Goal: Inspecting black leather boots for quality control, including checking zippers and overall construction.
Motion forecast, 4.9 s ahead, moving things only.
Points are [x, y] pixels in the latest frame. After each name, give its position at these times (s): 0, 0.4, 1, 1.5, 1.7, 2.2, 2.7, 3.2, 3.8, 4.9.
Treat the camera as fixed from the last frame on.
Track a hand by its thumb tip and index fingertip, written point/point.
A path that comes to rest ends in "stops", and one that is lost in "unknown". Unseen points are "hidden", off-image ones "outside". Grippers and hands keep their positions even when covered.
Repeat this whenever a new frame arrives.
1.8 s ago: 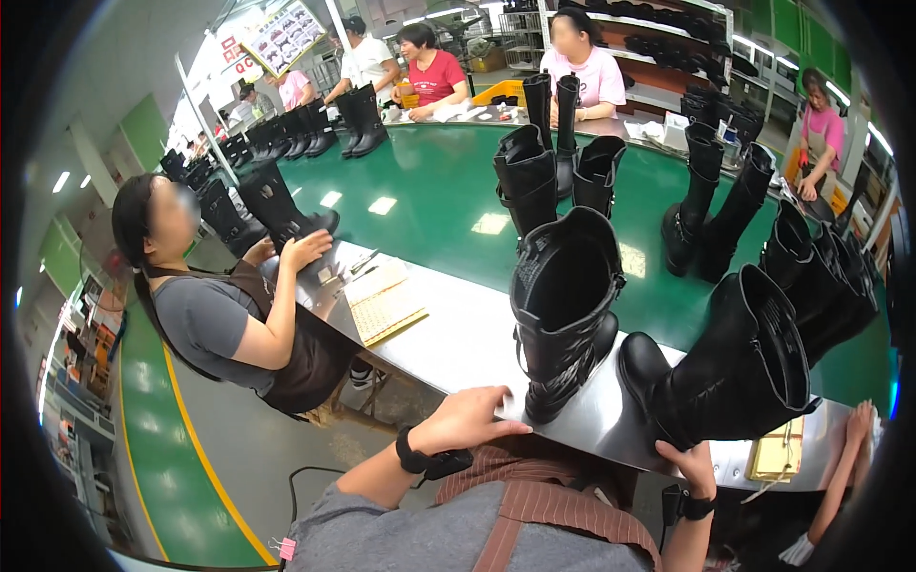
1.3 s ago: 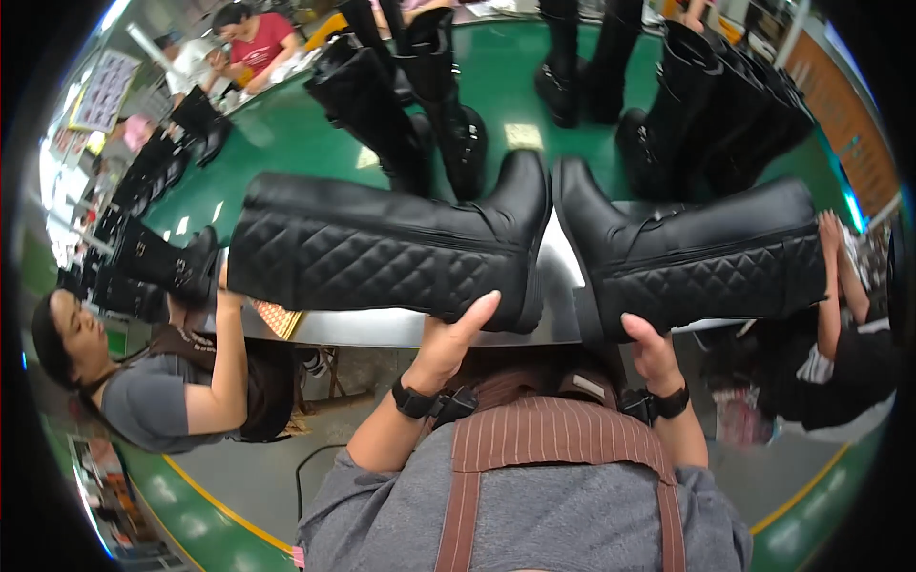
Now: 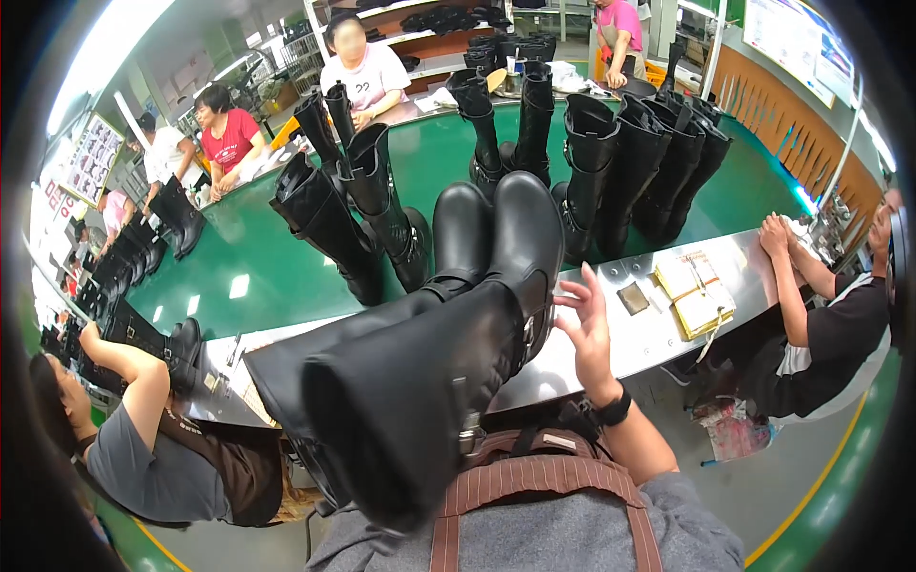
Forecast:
tall black quilted leather boot: [365, 336] [619, 360] [552, 231] [476, 239] [474, 235] [467, 225] [467, 235] [517, 269] [528, 205] [482, 244]
tall black quilted leather boot: [437, 365] [570, 228] [637, 234] [592, 222] [593, 222] [581, 219] [580, 228] [604, 246] [507, 286] [426, 264]
left hand: [476, 385]/[456, 343] [477, 344]/[458, 292] [442, 323]/[482, 311] [444, 341]/[480, 320] [438, 343]/[473, 323] [446, 348]/[469, 326] [448, 351]/[466, 324] [460, 330]/[495, 319] [483, 328]/[449, 256] [333, 283]/[354, 267]
right hand: [558, 317]/[578, 270] [572, 298]/[541, 294] [602, 309]/[558, 308] [634, 325]/[598, 310] [634, 328]/[599, 316] [625, 334]/[593, 321] [614, 342]/[583, 326] [567, 365]/[562, 272] [498, 359]/[487, 323] [409, 177]/[456, 150]

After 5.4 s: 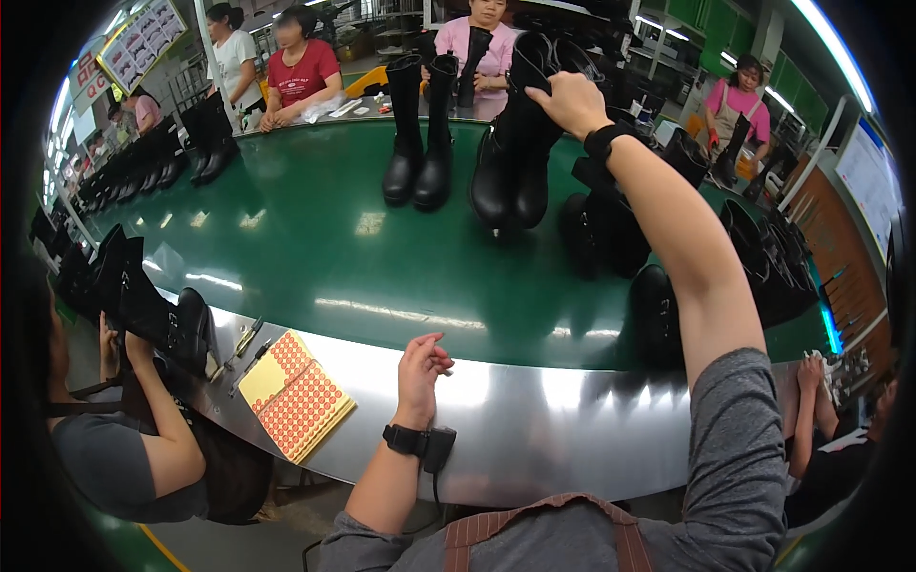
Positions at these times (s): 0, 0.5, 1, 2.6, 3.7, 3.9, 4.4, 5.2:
pair of tall black boots: [615, 214] [615, 214] [615, 214] [615, 214] [562, 191] [464, 184] [419, 207] [542, 229]
tall black quilted leather boot: [701, 293] [701, 293] [701, 293] [701, 293] [701, 293] [701, 293] [701, 293] [678, 270]
tall black quilted leather boot: [771, 305] [771, 305] [771, 305] [771, 305] [771, 305] [771, 305] [771, 305] [748, 300]
right hand: [529, 94]/[554, 93] [515, 134]/[520, 111] [633, 445]/[638, 446] [652, 454]/[658, 470] [649, 459]/[655, 473] [651, 457]/[656, 473] [652, 457]/[656, 471] [792, 306]/[814, 288]

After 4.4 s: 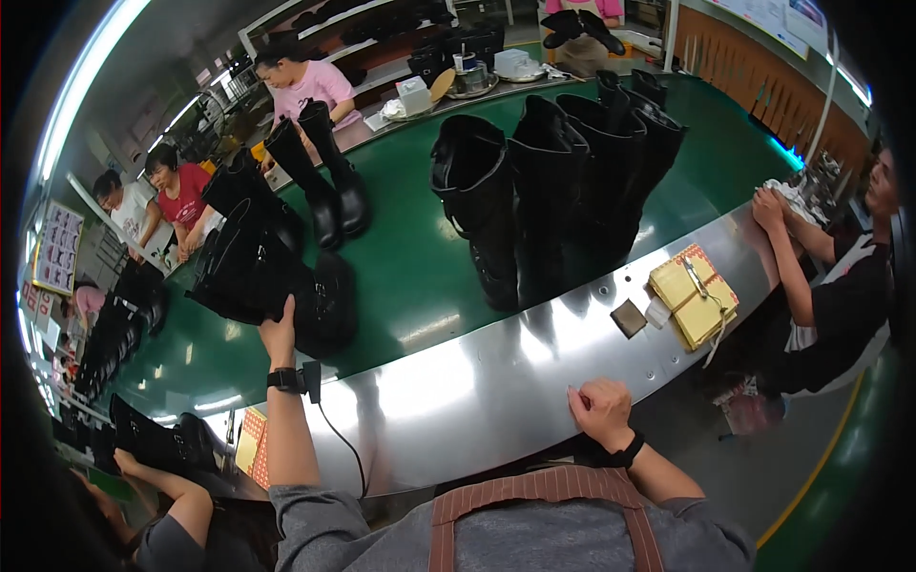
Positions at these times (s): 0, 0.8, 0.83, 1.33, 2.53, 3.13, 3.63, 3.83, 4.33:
pair of tall black boots: [272, 279] [256, 302] stops
tall black quilted leather boot: [479, 207] [449, 230] [446, 246] [421, 366] [459, 435] [396, 372] [376, 379] [368, 368] [386, 373]
tall black quilted leather boot: [548, 193] [558, 194] [570, 198] [627, 290] stops
left hand: [292, 298]/[283, 301] [412, 224]/[380, 221] [402, 251]/[366, 247] [407, 442]/[401, 402] [400, 562]/[417, 553] [485, 450]/[458, 422] [479, 432]/[460, 415] [478, 427]/[461, 410] [482, 423]/[460, 405]
right hand: [575, 391]/[588, 403] [589, 173]/[616, 131] [614, 186]/[646, 139] [665, 436]/[729, 366] [479, 330]/[474, 337] [500, 409]/[499, 403] [485, 410]/[500, 428] [478, 404]/[493, 425] [459, 399]/[484, 441]

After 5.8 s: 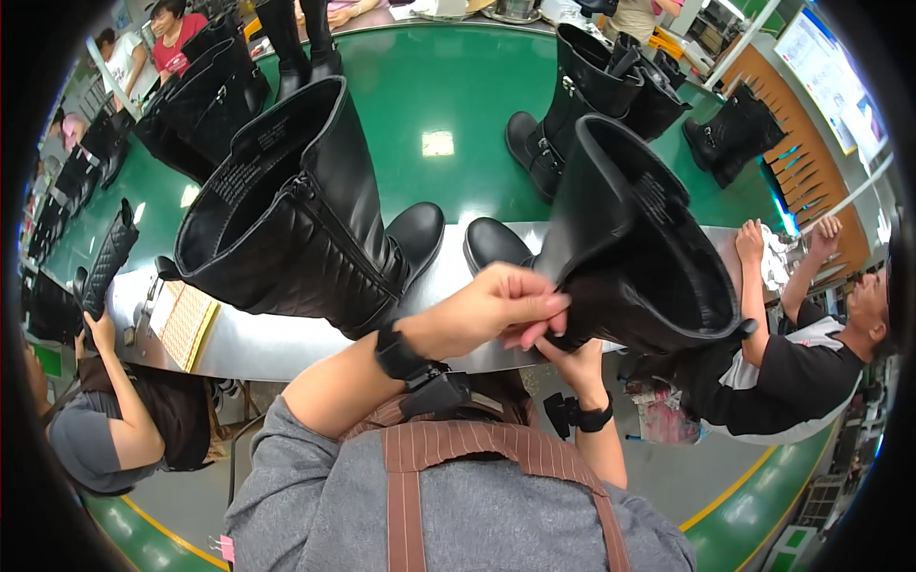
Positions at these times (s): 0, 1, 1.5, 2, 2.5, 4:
tall black quilted leather boot: [315, 229] [309, 215] [297, 261] [283, 248] [373, 161] [363, 103]
tall black quilted leather boot: [623, 257] [599, 244] [561, 267] [589, 252] [325, 288] [457, 109]
left hand: [558, 302]/[550, 334] [395, 323]/[385, 289] [375, 300]/[396, 271] [389, 304]/[401, 273] [417, 324]/[409, 278] [334, 202]/[365, 189]
right hand: [537, 334]/[553, 304] [511, 337]/[528, 297] [527, 301]/[490, 279] [499, 315]/[487, 281] [482, 249]/[481, 216] [496, 196]/[470, 192]

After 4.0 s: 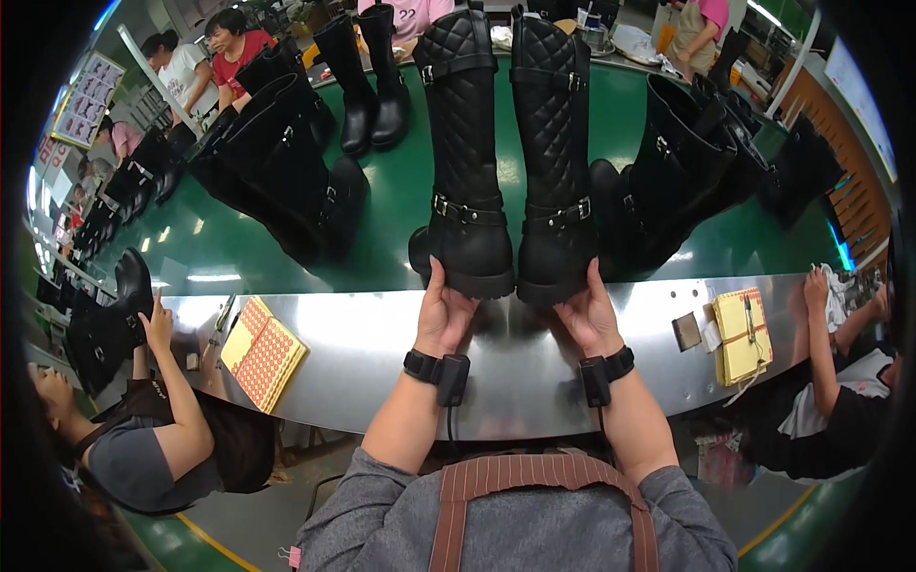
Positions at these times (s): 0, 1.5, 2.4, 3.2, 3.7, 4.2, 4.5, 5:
tall black quilted leather boot: [465, 157] [472, 169] [522, 203] [536, 188] [523, 70] [528, 67] [521, 61] [521, 61]
tall black quilted leather boot: [552, 160] [558, 168] [607, 208] [587, 200] [484, 66] [490, 71] [476, 75] [476, 75]
left hand: [430, 258]/[459, 243] [436, 258]/[463, 242] [466, 274]/[500, 257] [501, 276]/[543, 265] [491, 287]/[511, 289] [493, 294]/[508, 296] [494, 289]/[508, 290] [473, 283]/[490, 282]
right hand: [596, 259]/[567, 250] [602, 256]/[570, 252] [642, 313]/[712, 208] [635, 62]/[620, 24] [515, 5]/outside [510, 36]/[509, 23] [498, 156]/[497, 147] [548, 132]/[548, 145]

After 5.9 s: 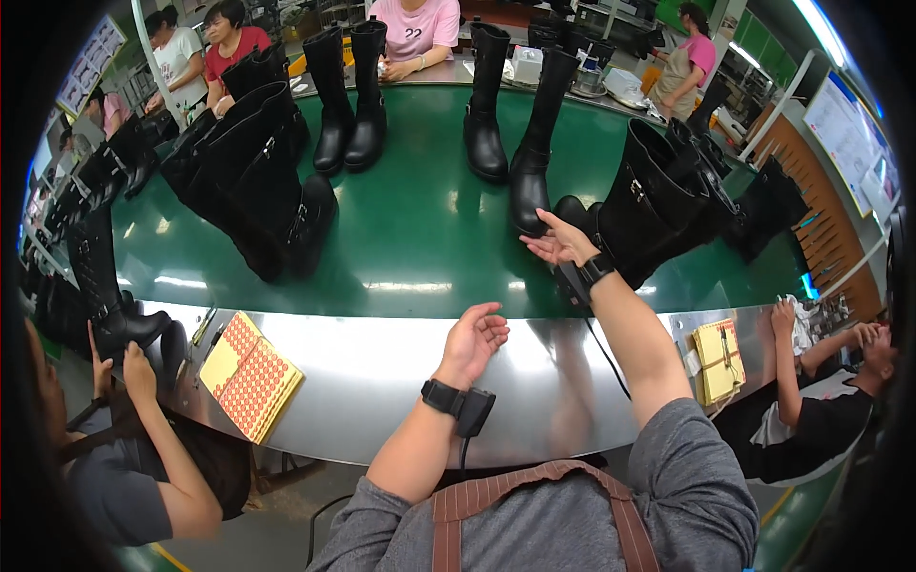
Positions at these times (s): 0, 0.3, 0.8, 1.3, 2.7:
tall black quilted leather boot: [538, 143] [510, 225] [528, 251] stops
left hand: [483, 307]/[497, 306] [462, 288]/[506, 291] [473, 289]/[518, 294] [477, 288]/[520, 292] [481, 290]/[509, 289]
right hand: [538, 209]/[530, 224] [559, 300]/[540, 321] [519, 281]/[542, 275] [524, 277]/[544, 275] [522, 277]/[531, 274]

